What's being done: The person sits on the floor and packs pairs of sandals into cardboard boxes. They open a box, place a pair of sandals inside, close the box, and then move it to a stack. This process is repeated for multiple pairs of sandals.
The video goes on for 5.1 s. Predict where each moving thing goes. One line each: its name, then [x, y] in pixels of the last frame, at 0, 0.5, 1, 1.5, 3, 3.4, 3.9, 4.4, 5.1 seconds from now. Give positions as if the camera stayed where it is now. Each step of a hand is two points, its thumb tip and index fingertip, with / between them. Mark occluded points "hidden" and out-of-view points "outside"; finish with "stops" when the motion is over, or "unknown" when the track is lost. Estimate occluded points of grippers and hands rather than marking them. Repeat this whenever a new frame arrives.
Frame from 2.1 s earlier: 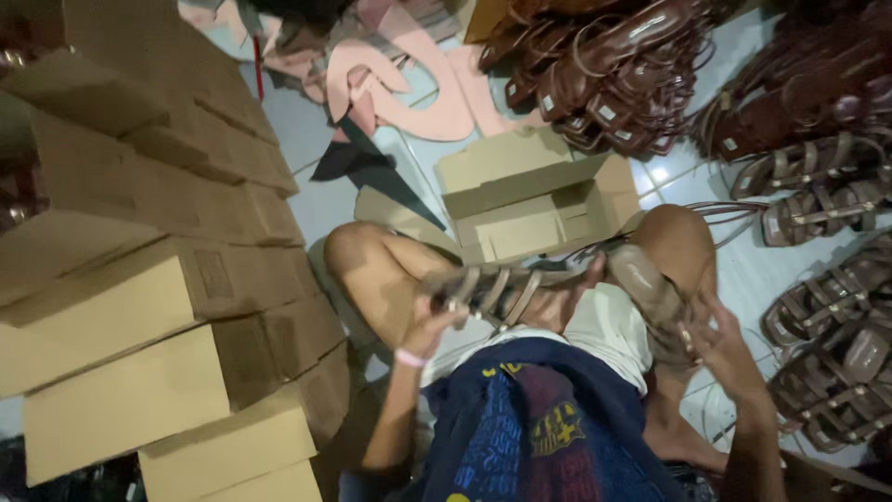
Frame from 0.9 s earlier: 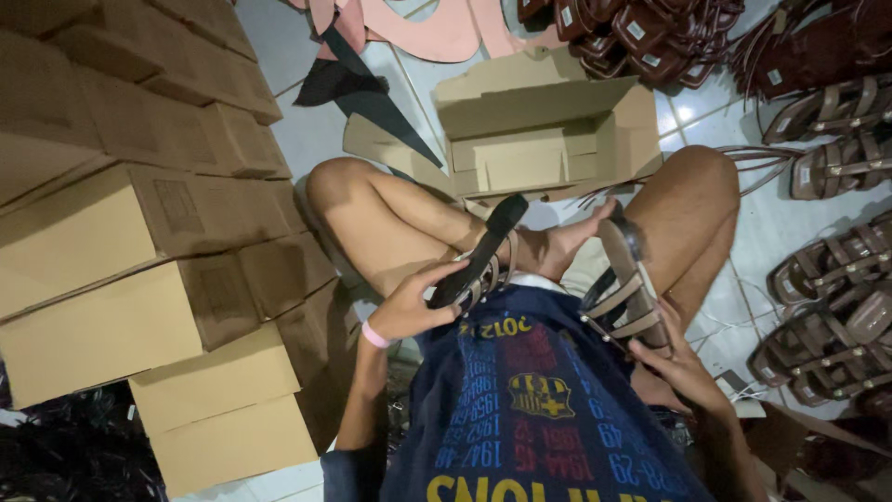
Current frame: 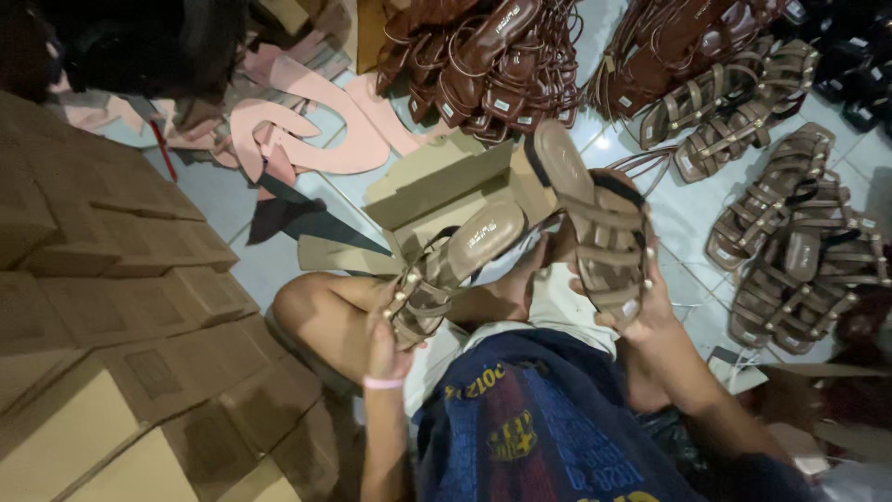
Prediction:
taupe strappy studded sandal: [453, 268] [457, 235] [465, 218] hidden hidden hidden hidden hidden [393, 224]
taupe strappy studded sandal: [592, 223] [615, 203] [669, 168] [463, 241] [449, 225] [453, 219] [448, 222] [435, 219] [414, 237]
brown cardboard shoebox: [446, 209] [446, 209] [446, 209] [446, 209] [446, 209] [446, 209] [446, 209] [446, 209] [418, 230]
left hand: [383, 309]/[404, 277] [399, 264]/[415, 262] [426, 255]/[425, 219] [432, 265]/[427, 223] [406, 266]/[401, 234] [390, 271]/[387, 244] [394, 269]/[396, 247] [406, 268]/[396, 249] [407, 262]/[383, 242]
right hand: [658, 233]/[585, 239] [670, 224]/[608, 213] [738, 211]/[665, 192] [521, 262]/[495, 226] [485, 222]/[473, 203] [509, 209]/[487, 196] [499, 214]/[475, 189] [485, 225]/[467, 182] [419, 217]/[402, 188]

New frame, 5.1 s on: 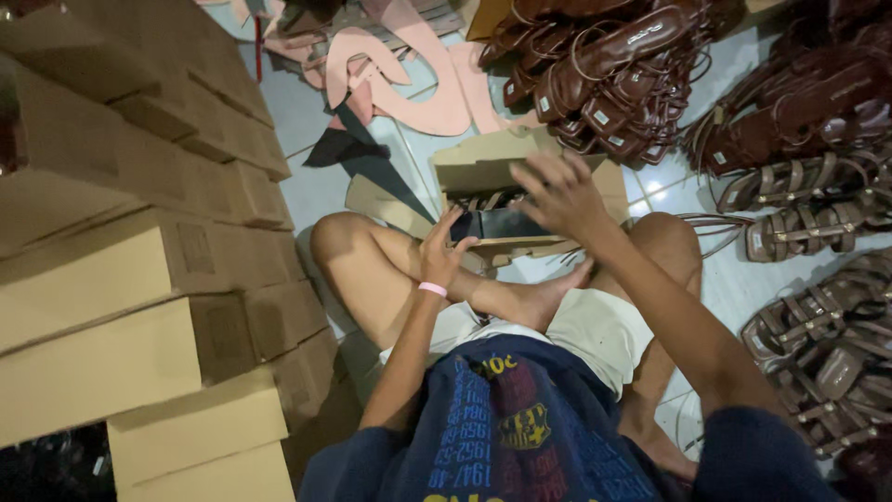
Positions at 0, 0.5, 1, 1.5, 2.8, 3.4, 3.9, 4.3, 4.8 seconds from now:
brown cardboard shoebox: [509, 213] [510, 201] [523, 207] [522, 207] [477, 216] [95, 493] [169, 421] stops
brown cardboard shoebox: hidden hidden hidden hidden [550, 231] [550, 231] [550, 231] [555, 208] [573, 198]
left hand: [474, 238]/[459, 210] [478, 233]/[449, 203] [470, 238]/[461, 211] [488, 244]/[499, 230] [479, 265]/[447, 248] outside [210, 447]/[160, 477] [483, 236]/[510, 226] [491, 249]/[534, 239]
right hand: [510, 201]/[511, 167] [479, 168]/[463, 127] [551, 245]/[520, 220] [549, 240]/[520, 217] [506, 250]/[496, 178] [381, 427]/[345, 394] [438, 361]/[421, 338] [539, 313]/[532, 299] [533, 286]/[536, 250]

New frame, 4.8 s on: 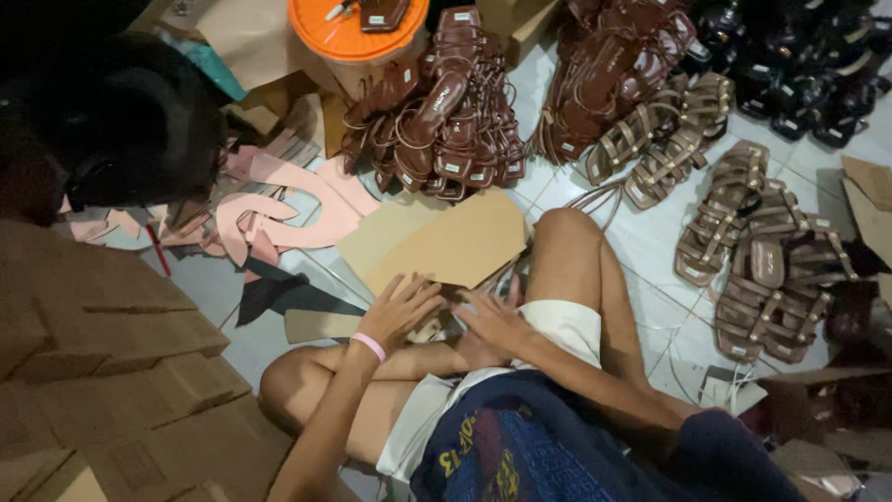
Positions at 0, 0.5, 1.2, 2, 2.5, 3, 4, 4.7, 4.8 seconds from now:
brown cardboard shoebox: [449, 248] [409, 279] [420, 277] [412, 272] [414, 282] [419, 282] [418, 265] stops
taupe strappy studded sandal: [623, 142] [623, 142] [623, 142] [623, 142] [623, 142] [623, 142] [630, 116] [599, 152] [566, 192]
taupe strappy studded sandal: [662, 109] [662, 109] [662, 109] [662, 109] [662, 109] [662, 109] [679, 69] [659, 69] [628, 105]
left hand: [413, 324]/[441, 296] [397, 337]/[328, 312] [389, 308]/[388, 290] [383, 303]/[367, 281] [394, 293]/[375, 286] [336, 303]/[330, 290] [359, 311]/[364, 302] [505, 273]/[551, 291] [490, 278]/[530, 288]
right hand: [469, 333]/[453, 302] [458, 292]/[456, 277] [438, 275]/[443, 269] [457, 274]/[447, 259] [437, 260]/[437, 229] [463, 263]/[476, 251] [603, 126]/[647, 113] [551, 205]/[585, 194] [522, 238]/[558, 225]

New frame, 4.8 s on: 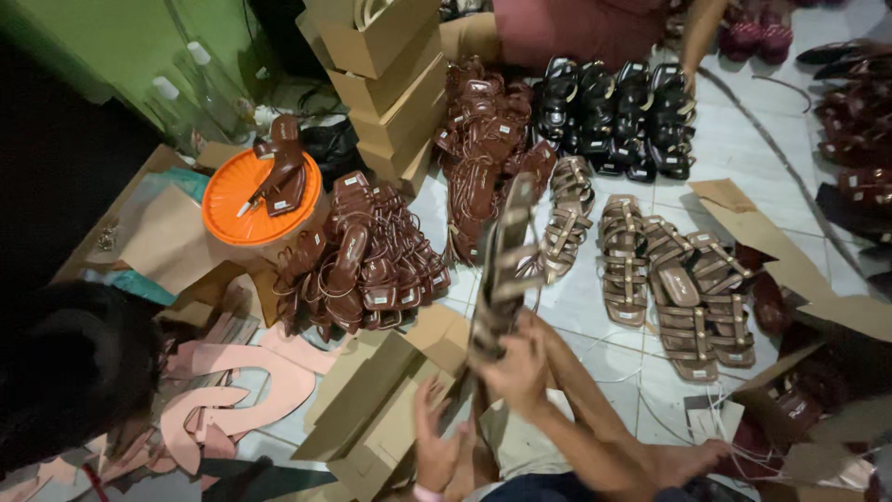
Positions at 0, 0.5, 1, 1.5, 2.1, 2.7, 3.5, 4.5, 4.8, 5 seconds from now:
taupe strappy studded sandal: [498, 310] [416, 412] [425, 473] outside [414, 457] [422, 448] [396, 426] hidden hidden hidden
taupe strappy studded sandal: [513, 240] [448, 331] [478, 415] [448, 451] [472, 415] [511, 374] [438, 448] [407, 425] [401, 419] [402, 418]
left hand: [460, 402]/[501, 400] [402, 449]/[415, 426] [395, 501]/[394, 468] outside outside/[363, 465] [373, 499]/[371, 473] [379, 480]/[365, 455] [392, 484]/[365, 435] [382, 482]/[356, 442] [384, 476]/[362, 453]
right hand: [474, 359]/[500, 339] [503, 400]/[494, 375] [523, 383]/[504, 358] [528, 364]/[507, 359] [527, 363]/[517, 372] [543, 334]/[538, 342] [502, 378]/[486, 374] [468, 403]/[436, 401] [468, 403]/[442, 401] [455, 396]/[437, 394]

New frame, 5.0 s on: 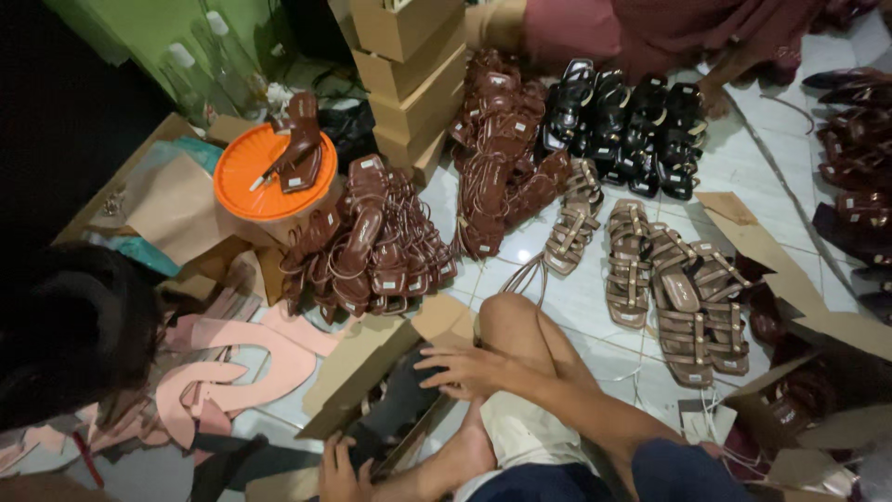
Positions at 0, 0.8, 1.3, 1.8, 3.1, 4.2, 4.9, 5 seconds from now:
brown cardboard shoebox: [379, 395] [379, 395] [379, 395] [379, 395] [380, 415] [385, 408] [383, 395] [386, 402]
left hand: [372, 465]/[351, 441] [376, 471]/[362, 440] [361, 486]/[336, 445] [379, 478]/[329, 440] [366, 476]/[323, 470] [385, 470]/[379, 444] [383, 453]/[354, 437] [384, 450]/[353, 436]
right hand: [446, 389]/[429, 385] [445, 382]/[426, 366] [459, 391]/[431, 370] [449, 395]/[425, 363] [427, 425]/[385, 441] [446, 416]/[406, 419] [436, 339]/[425, 330] [435, 339]/[425, 335]

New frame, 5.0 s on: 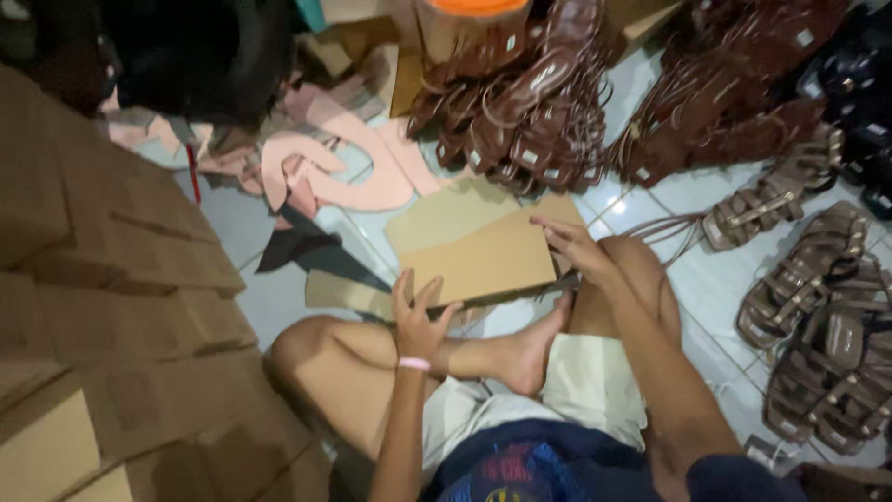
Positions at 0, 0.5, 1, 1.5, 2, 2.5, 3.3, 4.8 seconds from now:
brown cardboard shoebox: [477, 261] [477, 260] [478, 257] [480, 254] [482, 253] [486, 246] [478, 260] [295, 418]
left hand: [458, 302]/[437, 275] [460, 298]/[437, 273] [460, 298]/[437, 272] [460, 300]/[438, 274] [461, 298]/[441, 271] [458, 295]/[441, 269] [449, 304]/[434, 272] [381, 430]/[310, 439]
right hand: [549, 226]/[538, 217] [546, 227]/[533, 218] [543, 220]/[531, 215] [545, 225]/[535, 217] [551, 225]/[540, 218] [550, 219]/[539, 210] [533, 232]/[533, 212] [437, 468]/[360, 382]

